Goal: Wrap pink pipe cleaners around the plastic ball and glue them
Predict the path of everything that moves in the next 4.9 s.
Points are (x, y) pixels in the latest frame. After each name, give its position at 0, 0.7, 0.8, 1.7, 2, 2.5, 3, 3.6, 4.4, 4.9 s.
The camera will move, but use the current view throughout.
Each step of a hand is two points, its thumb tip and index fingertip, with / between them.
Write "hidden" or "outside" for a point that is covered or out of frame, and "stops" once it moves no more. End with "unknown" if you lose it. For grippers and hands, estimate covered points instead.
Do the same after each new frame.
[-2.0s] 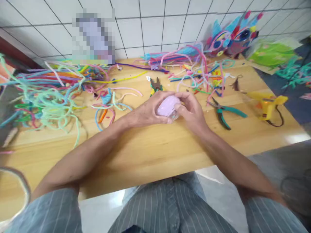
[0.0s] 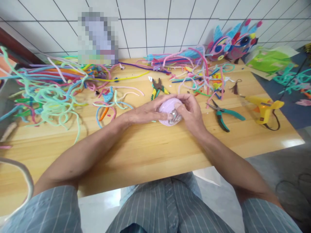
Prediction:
left hand: (173, 119)/(178, 97) (173, 111)/(178, 98) (173, 111)/(178, 98) (173, 111)/(175, 99) stops
right hand: (174, 104)/(177, 99) (174, 105)/(177, 99) (173, 104)/(177, 99) (193, 99)/(194, 95) (255, 133)/(245, 138) (262, 137)/(260, 138) unknown

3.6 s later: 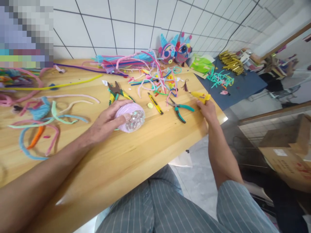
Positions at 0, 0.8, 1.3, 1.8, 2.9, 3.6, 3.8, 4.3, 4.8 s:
yellow hot glue gun: hidden (203, 100) (203, 100) (203, 100) (217, 86) (161, 108) stops

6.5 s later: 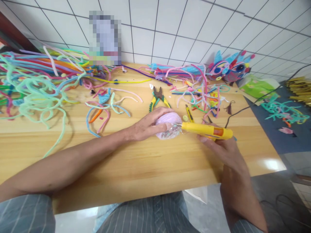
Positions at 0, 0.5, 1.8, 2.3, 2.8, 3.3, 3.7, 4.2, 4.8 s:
yellow hot glue gun: (207, 131) (205, 130) (207, 131) (248, 125) (258, 128) (263, 131) stops
light pink pipe cleaner: hidden hidden hidden hidden hidden hidden hidden (203, 76) (203, 86)
right hand: (197, 138)/(199, 138) (197, 138)/(199, 139) (198, 136)/(199, 137) (237, 132)/(227, 127) (250, 130)/(252, 132) (231, 127)/(229, 126) (184, 99)/(184, 106) (200, 91)/(198, 99) (205, 100)/(209, 98)

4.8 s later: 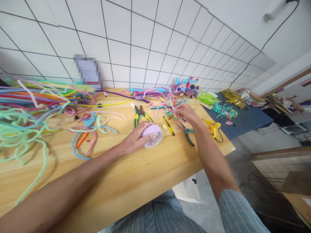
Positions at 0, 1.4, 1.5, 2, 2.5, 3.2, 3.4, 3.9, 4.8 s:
light pink pipe cleaner: (172, 102) (173, 92) (168, 87) (162, 107) (172, 120) (168, 120) (168, 120) (168, 120) (167, 118)
right hand: (175, 111)/(177, 109) (172, 85)/(177, 88) (166, 93)/(172, 95) (160, 116)/(163, 117) (159, 130)/(162, 130) (157, 132)/(158, 130) stops

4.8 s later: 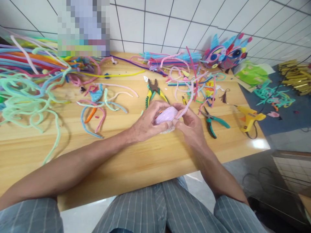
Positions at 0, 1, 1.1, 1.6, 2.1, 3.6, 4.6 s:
light pink pipe cleaner: (190, 102) (192, 105) (192, 105) (192, 106) (187, 108) (185, 101) (186, 102)
left hand: (172, 124)/(171, 109) (171, 124)/(167, 110) (171, 124)/(168, 110) (166, 122)/(170, 110) (165, 122)/(170, 111) (166, 119)/(165, 105) (165, 113)/(165, 104)
right hand: (171, 120)/(175, 117) (172, 119)/(175, 118) (172, 119)/(175, 118) (173, 118)/(175, 116) (176, 115)/(175, 112) (168, 124)/(169, 114) (162, 125)/(169, 112)

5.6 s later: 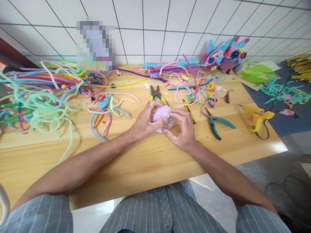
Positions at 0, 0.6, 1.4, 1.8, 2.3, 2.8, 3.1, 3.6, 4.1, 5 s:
plastic ball wrapped in pink pipe cleaners: (163, 119) (163, 118) (163, 119) (164, 119) (162, 120) (160, 119) (166, 125) (172, 138) (174, 136) (175, 134)
light pink pipe cleaner: (186, 105) (184, 106) (183, 107) (185, 106) (184, 107) (179, 106) (183, 108) (180, 125) (180, 127) (180, 130)
left hand: (168, 119)/(164, 108) (167, 119)/(161, 108) (169, 117)/(159, 109) (169, 118)/(159, 109) (157, 103)/(156, 100) (158, 99)/(153, 102) (171, 114)/(163, 122) (174, 124)/(164, 128) (176, 125)/(165, 129) (187, 150)/(168, 145)
right hand: (163, 128)/(168, 113) (166, 126)/(169, 114) (185, 118)/(182, 121) (174, 124)/(177, 120) (161, 129)/(167, 111) (161, 128)/(166, 111) (175, 128)/(181, 113) (168, 128)/(169, 126) (168, 130)/(170, 129) (180, 151)/(179, 149)

